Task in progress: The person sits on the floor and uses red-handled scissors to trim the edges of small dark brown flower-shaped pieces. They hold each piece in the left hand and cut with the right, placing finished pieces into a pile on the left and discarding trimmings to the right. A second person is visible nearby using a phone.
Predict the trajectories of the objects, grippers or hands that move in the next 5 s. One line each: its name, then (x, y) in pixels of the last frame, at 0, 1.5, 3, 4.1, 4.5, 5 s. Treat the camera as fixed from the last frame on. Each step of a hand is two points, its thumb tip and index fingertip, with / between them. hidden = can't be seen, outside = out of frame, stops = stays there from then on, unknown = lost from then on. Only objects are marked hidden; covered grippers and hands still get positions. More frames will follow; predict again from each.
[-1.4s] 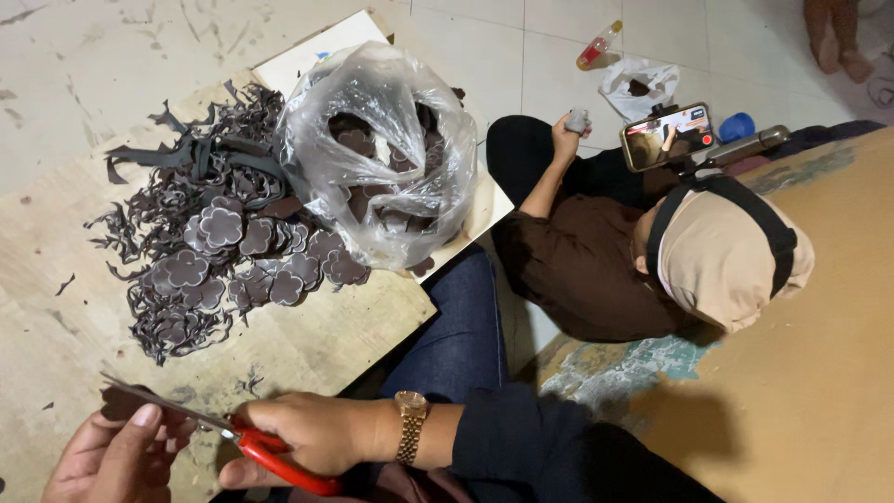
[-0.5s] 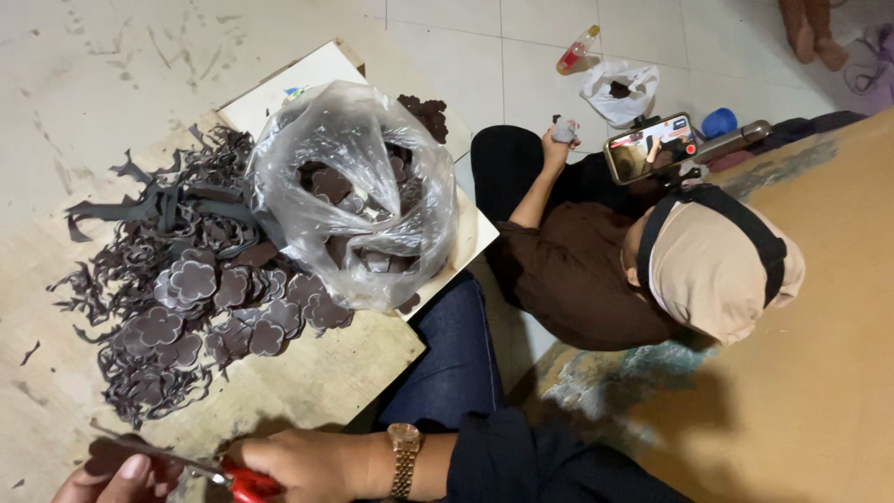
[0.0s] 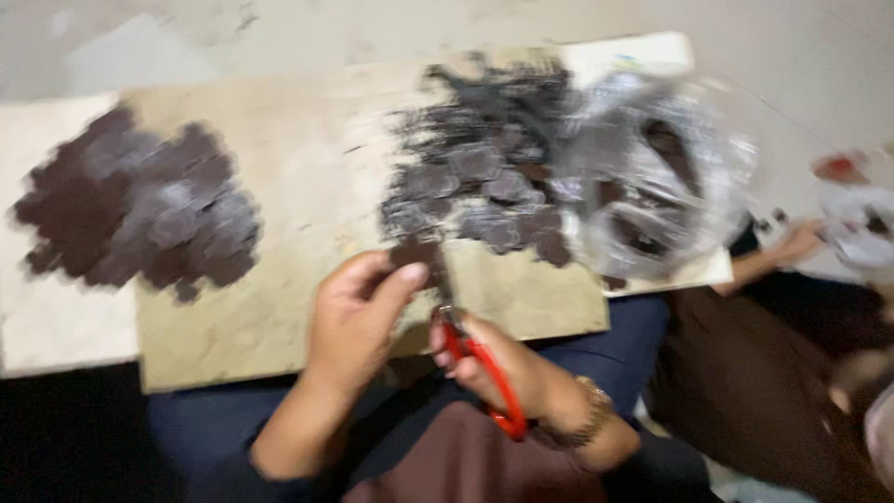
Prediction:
red-handled scissors: (454, 330) (378, 358) (385, 368) (390, 363) (397, 364) (399, 361)
dark brown flower-shaped piece: (413, 260) (332, 301) (349, 300) (344, 307) (357, 315) (354, 312)
left hand: (417, 270)/(420, 270) (330, 317)/(340, 327) (346, 316)/(349, 323) (343, 315)/(345, 304) (357, 326)/(359, 322) (357, 319)/(356, 311)
right hand: (463, 373)/(437, 352) (380, 421)/(383, 386) (384, 415)/(379, 385) (389, 406)/(390, 387) (397, 409)/(379, 381) (403, 401)/(382, 373)

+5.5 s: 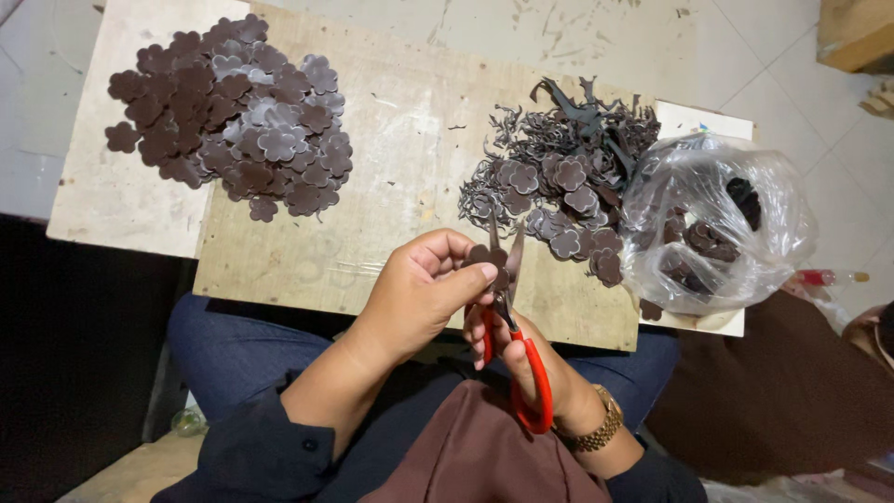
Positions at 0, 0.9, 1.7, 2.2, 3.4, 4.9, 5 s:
red-handled scissors: (506, 314) (507, 312) (512, 306) (508, 306) (500, 311) (538, 265) (547, 264)
dark brown flower-shaped piece: (487, 264) (494, 266) (504, 267) (498, 265) (481, 262) (472, 233) (468, 233)
left hand: (487, 269)/(485, 268) (490, 267)/(488, 273) (499, 270)/(494, 280) (494, 265)/(487, 277) (474, 255)/(476, 252) (455, 239)/(471, 230) (452, 236)/(464, 230)
right hand: (519, 349)/(467, 314) (524, 346)/(468, 336) (522, 331)/(475, 331) (520, 329)/(479, 330) (511, 347)/(470, 334) (526, 281)/(511, 296) (530, 277)/(519, 288)

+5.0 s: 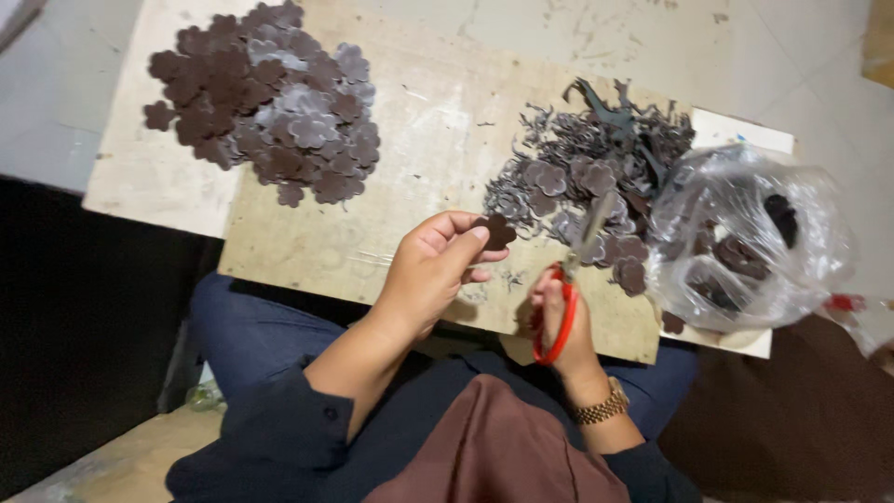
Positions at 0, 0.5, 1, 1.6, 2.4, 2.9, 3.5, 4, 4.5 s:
red-handled scissors: (570, 268) (616, 280) (628, 283) (550, 264) (533, 257) stops
dark brown flower-shaped piece: (493, 232) (296, 129) hidden hidden hidden hidden hidden hidden hidden
left hand: (478, 233)/(489, 229) (321, 121)/(278, 102) (375, 184)/(278, 146) (556, 208)/(551, 161) (573, 196)/(585, 164) (573, 202)/(571, 141) (563, 196)/(571, 155) (563, 190)/(565, 167) (570, 189)/(575, 173)
right hand: (552, 280)/(540, 291) (586, 280)/(576, 298) (590, 272)/(575, 289) (551, 272)/(564, 265) (541, 264)/(556, 261) (539, 266)/(556, 261) (537, 275)/(553, 259) (535, 269)/(554, 255) (538, 261)/(552, 239)

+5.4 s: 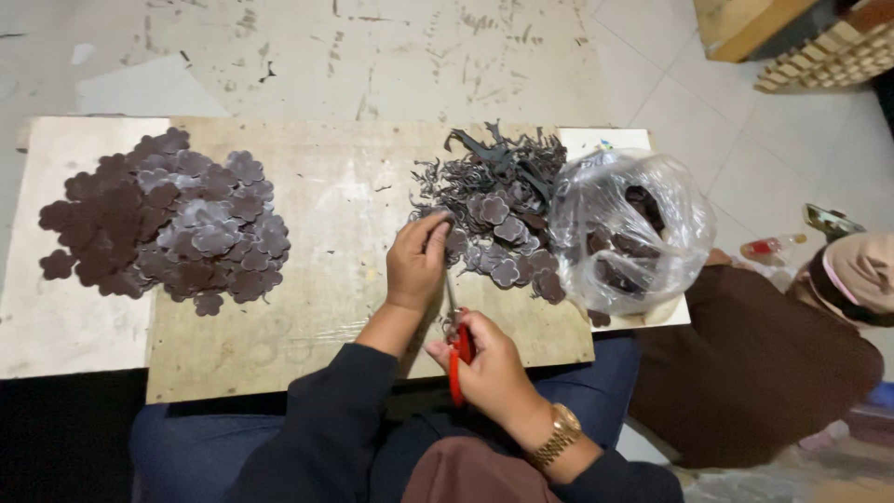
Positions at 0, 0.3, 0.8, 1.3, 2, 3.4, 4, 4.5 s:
red-handled scissors: (454, 330) (489, 323) (490, 330) (498, 334) (496, 334) (487, 342) (488, 347) (487, 349)
dark brown flower-shaped piece: (450, 226) (425, 223) (449, 254) (415, 282) (445, 269) (463, 281) (457, 283) (453, 283)
left hand: (449, 215)/(448, 200) (413, 231)/(415, 206) (448, 261)/(447, 254) (407, 261)/(434, 269) (438, 273)/(448, 262) (459, 288)/(451, 287) (453, 289)/(446, 285) (450, 292)/(435, 278)
right hand: (430, 343)/(446, 327) (460, 342)/(469, 332) (493, 365)/(460, 330) (505, 373)/(462, 337) (495, 380)/(465, 341) (504, 376)/(467, 378) (504, 378)/(475, 382) (498, 376)/(479, 381)

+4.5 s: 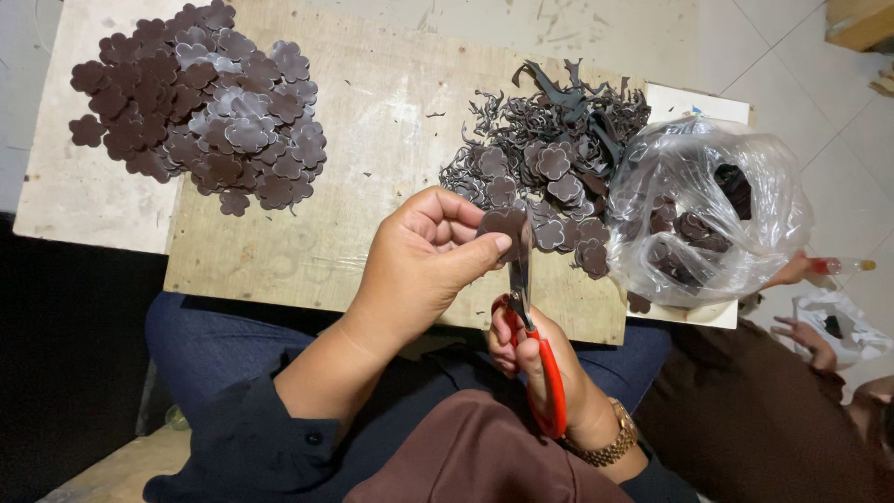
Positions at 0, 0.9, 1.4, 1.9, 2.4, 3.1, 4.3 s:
dark brown flower-shaped piece: (503, 232) (510, 245) (511, 256) (517, 259) (521, 257) (504, 253) (478, 235)
left hand: (497, 241)/(483, 222) (511, 259)/(498, 246) (514, 264)/(507, 260) (517, 263)/(509, 264) (522, 262)/(509, 270) (507, 258)/(499, 255) (481, 237)/(477, 239)
right hand: (532, 343)/(503, 342) (536, 355)/(482, 336) (546, 358)/(485, 339) (549, 351)/(483, 337) (536, 333)/(497, 332) (531, 333)/(502, 338) (512, 336)/(495, 344)

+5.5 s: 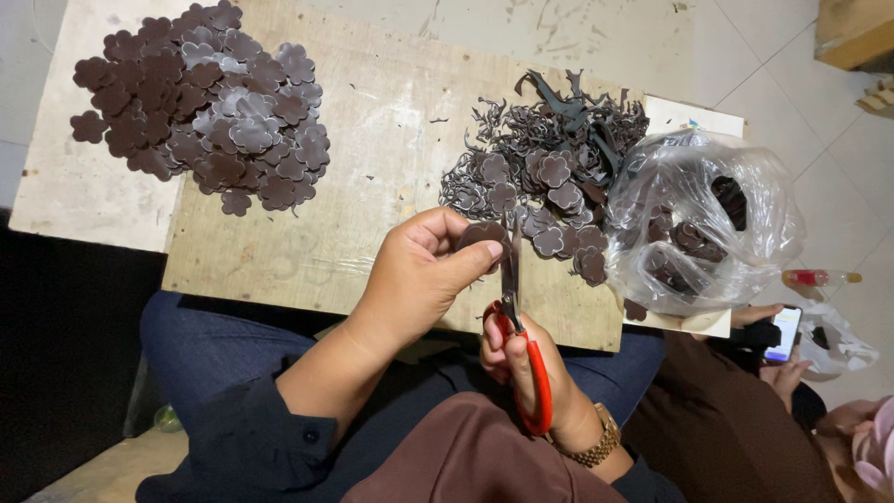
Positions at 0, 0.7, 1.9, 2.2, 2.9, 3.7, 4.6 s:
dark brown flower-shaped piece: (482, 240) (484, 242) (481, 242) (481, 242) (486, 254) (495, 270) (506, 270)
left hand: (492, 249)/(480, 247) (493, 251)/(484, 245) (488, 257)/(473, 226) (487, 256)/(472, 225) (490, 263)/(476, 255) (500, 279)/(497, 279) (509, 275)/(496, 285)
right hand: (518, 341)/(494, 349) (521, 347)/(487, 346) (520, 351)/(490, 348) (518, 344)/(493, 349) (521, 349)/(487, 348) (533, 362)/(476, 348) (519, 343)/(474, 335)

